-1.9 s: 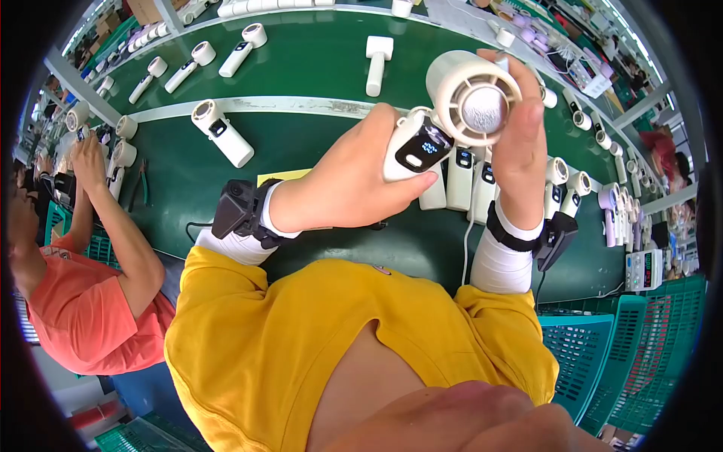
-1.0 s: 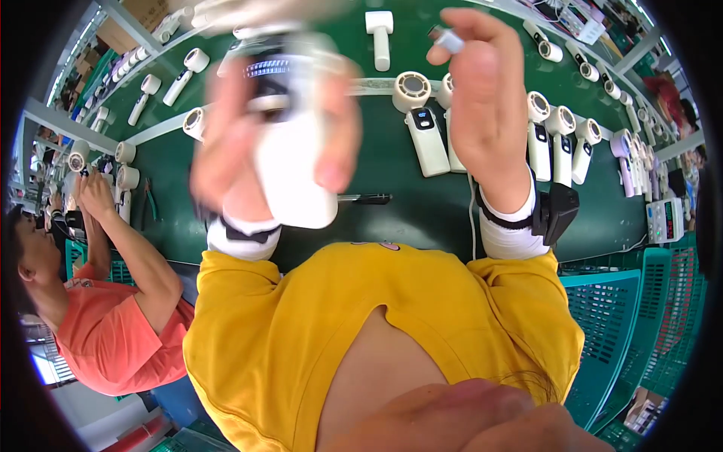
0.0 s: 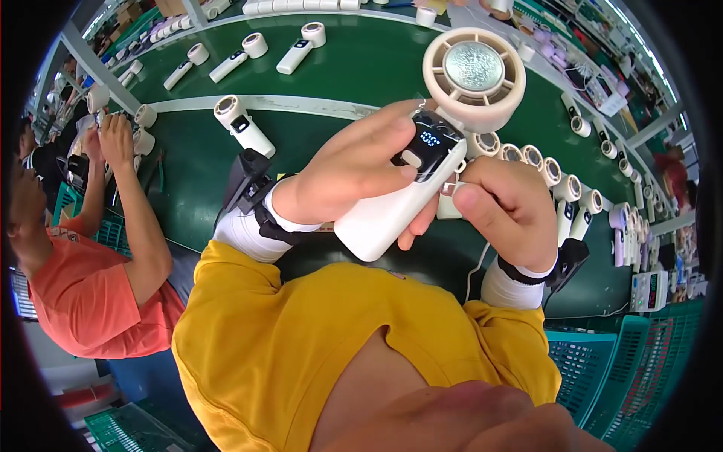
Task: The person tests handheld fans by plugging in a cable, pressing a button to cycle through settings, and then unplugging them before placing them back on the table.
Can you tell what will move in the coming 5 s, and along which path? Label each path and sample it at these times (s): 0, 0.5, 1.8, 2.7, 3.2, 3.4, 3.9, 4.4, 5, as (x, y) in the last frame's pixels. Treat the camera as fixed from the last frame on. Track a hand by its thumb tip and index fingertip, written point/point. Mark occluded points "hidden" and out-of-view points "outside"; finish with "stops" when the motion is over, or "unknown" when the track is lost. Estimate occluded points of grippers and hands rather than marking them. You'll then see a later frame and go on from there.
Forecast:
white handheld fan: (424, 153) (431, 131) (321, 94) (241, 129) stops
white handheld fan: (448, 206) (448, 206) (448, 206) (444, 172) (413, 136) (449, 114) (474, 174) (408, 149) (184, 304)
white charging cable: (481, 258) (478, 249) (483, 273) (569, 240) (537, 254) (529, 227) (482, 250) (487, 248) (496, 249)
left hand: (416, 137)/(449, 129) (420, 142)/(433, 86) (316, 93)/(339, 65) (437, 203)/(441, 189) (406, 164)/(402, 159) (448, 170)/(436, 156) (448, 207)/(450, 160) (419, 133)/(464, 134) (87, 306)/(72, 144)
right hand: (465, 189)/(466, 200) (457, 156)/(451, 176) (542, 134)/(529, 127) (639, 180)/(622, 162) (611, 162)/(599, 142) (604, 130)/(577, 107) (534, 98)/(496, 94) (504, 125)/(487, 102) (469, 126)/(467, 115)

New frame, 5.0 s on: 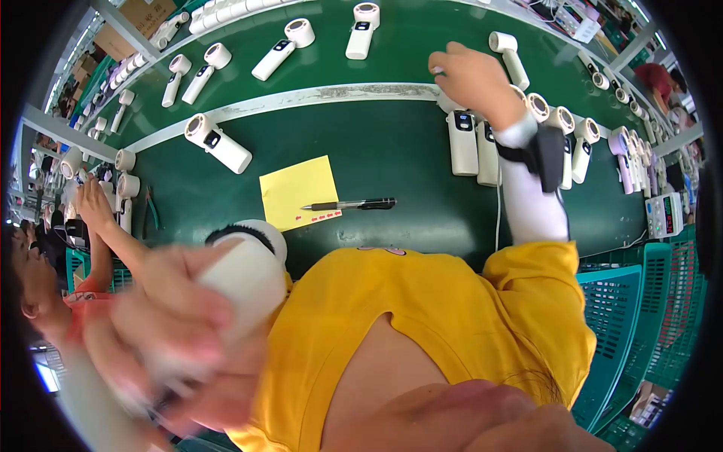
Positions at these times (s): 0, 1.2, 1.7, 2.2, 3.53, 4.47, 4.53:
white handheld fan: (181, 339) (188, 117) (387, 123) (451, 78) (293, 69) (281, 111) (276, 117)
white charging cable: (499, 198) (509, 147) (464, 176) (475, 212) (490, 217) (481, 221) (480, 221)
left hand: (103, 366)/(47, 237) (175, 115)/(225, 36) (394, 105)/(444, 109) (424, 142)/(409, 92) (307, 80)/(335, 52) (345, 111)/(360, 56) (342, 102)/(355, 52)
right hand: (443, 76)/(438, 65) outside (497, 16)/(451, 18) (586, 34)/(539, 3) (468, 83)/(448, 92) (426, 108)/(420, 131) (435, 107)/(429, 127)

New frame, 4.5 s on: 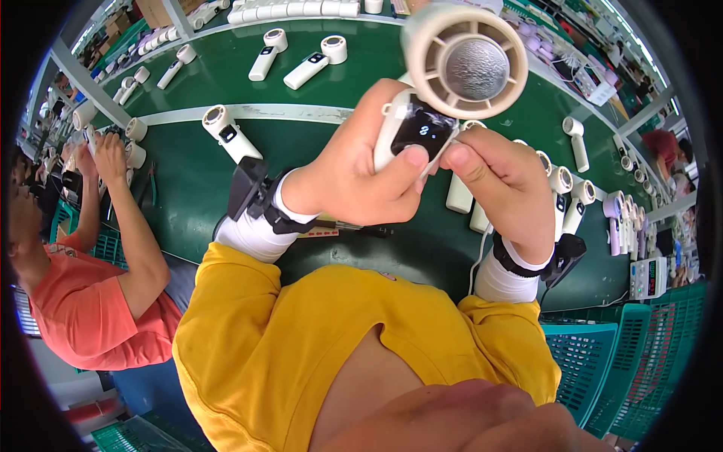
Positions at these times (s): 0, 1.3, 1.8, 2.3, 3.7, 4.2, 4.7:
white handheld fan: (425, 130) (439, 64) (442, 82) stops
white handheld fan: (459, 194) (459, 194) (448, 143) (430, 142) (223, 140) (383, 138) (401, 114)
white charging cable: (481, 249) (573, 245) (541, 242) (468, 234) (467, 244) (459, 247) (467, 241)
left hand: (400, 130)/(415, 93) (442, 97)/(441, 91) (433, 161)/(432, 151) (424, 193)/(415, 145) (212, 192)/(235, 105) (400, 135)/(435, 108) (419, 161)/(408, 63)
right hand: (464, 151)/(453, 166) (664, 203)/(643, 176) (630, 152)/(605, 129) (542, 87)/(487, 69) (472, 129)/(457, 138) (450, 166)/(446, 181) (445, 138)/(442, 157)

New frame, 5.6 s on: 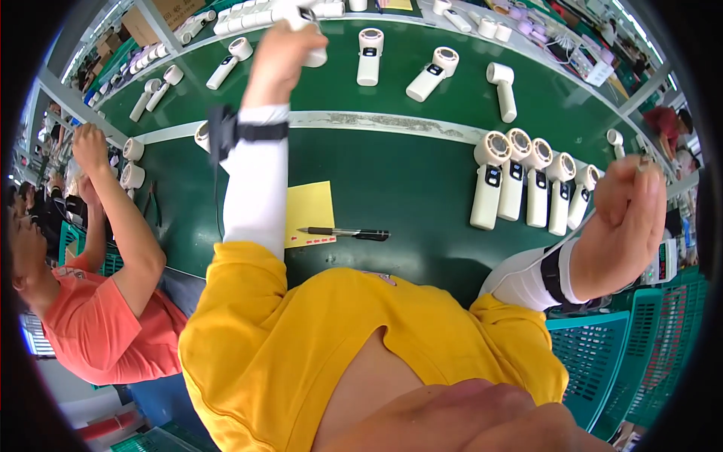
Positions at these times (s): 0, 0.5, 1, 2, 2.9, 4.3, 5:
white handheld fan: (300, 25) (402, 64) stops
white handheld fan: (489, 181) (489, 181) (495, 179) (439, 156) (111, 328) (397, 121) (186, 108)
white charging cable: (565, 240) (573, 235) (573, 242) (484, 221) (508, 228) (469, 262) (491, 255)
left hand: (322, 40)/(317, 31) (403, 85)/(399, 79) (484, 208)/(483, 205) (420, 198)/(414, 144) (148, 397)/(101, 306) (398, 154)/(398, 61) (196, 115)/(202, 27)
right hand: (648, 171)/(620, 157) (668, 210)/(637, 187) (664, 200)/(638, 178) (543, 85)/(494, 62) (550, 102)/(522, 101) (436, 135)/(432, 155) (522, 120)/(504, 124)

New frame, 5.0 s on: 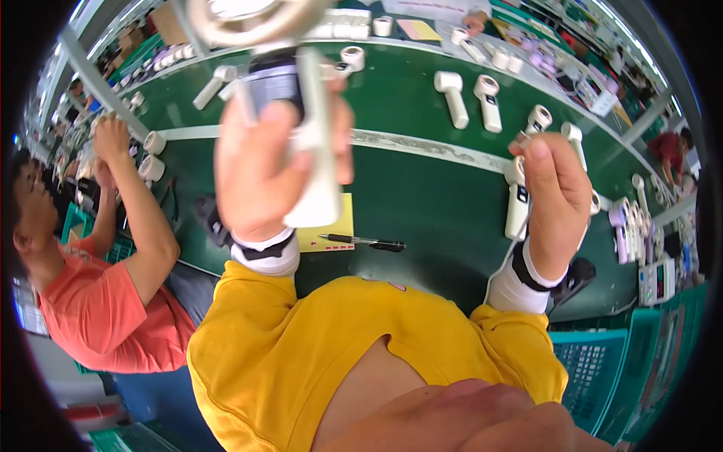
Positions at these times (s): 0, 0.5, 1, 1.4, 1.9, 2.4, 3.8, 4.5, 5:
white handheld fan: (288, 102) (346, 89) (351, 91) (359, 95) (368, 100) (402, 124) (463, 177) (188, 254) (415, 156)
white charging cable: (508, 251) (526, 200) (524, 210) (522, 211) (520, 208) (493, 232) (517, 239) (505, 270) (476, 257)
left hand: (299, 109)/(302, 39) (354, 122)/(348, 38) (357, 130)/(356, 44) (363, 130)/(364, 47) (370, 139)/(370, 54) (400, 161)/(409, 83) (440, 232)/(445, 168) (155, 257)/(197, 123) (399, 150)/(431, 140)
right hand: (533, 145)/(520, 148) (551, 150)/(533, 152) (549, 147)/(530, 147) (546, 145)/(529, 147) (544, 147)/(526, 150) (518, 124)/(499, 128) (531, 124)/(493, 105) (469, 151)/(456, 133) (453, 180)/(448, 198)

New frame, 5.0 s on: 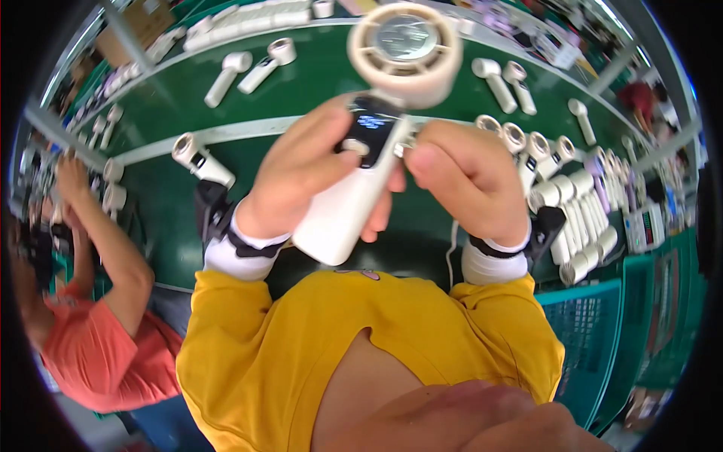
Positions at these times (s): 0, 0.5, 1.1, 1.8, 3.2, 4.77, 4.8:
white handheld fan: (368, 138) (385, 148) (374, 114) (109, 245) (248, 54) stops
white handheld fan: (520, 87) (520, 87) (520, 87) (520, 87) (556, 105) (333, 71) (332, 71)
white charging cable: (453, 240) (458, 240) (450, 227) (499, 226) (408, 181) (371, 214) (372, 216)
left hand: (350, 134)/(387, 116) (370, 158)/(405, 100) (377, 164)/(374, 83) (119, 265)/(104, 123) (401, 146)/(401, 153) (343, 108)/(374, 69) (343, 109)/(377, 72)
right hand: (416, 159)/(414, 177) (430, 170)/(445, 184) (410, 130)/(407, 158) (472, 110)/(456, 124) (553, 117)/(560, 121) (398, 46)/(360, 48) (398, 47)/(360, 47)

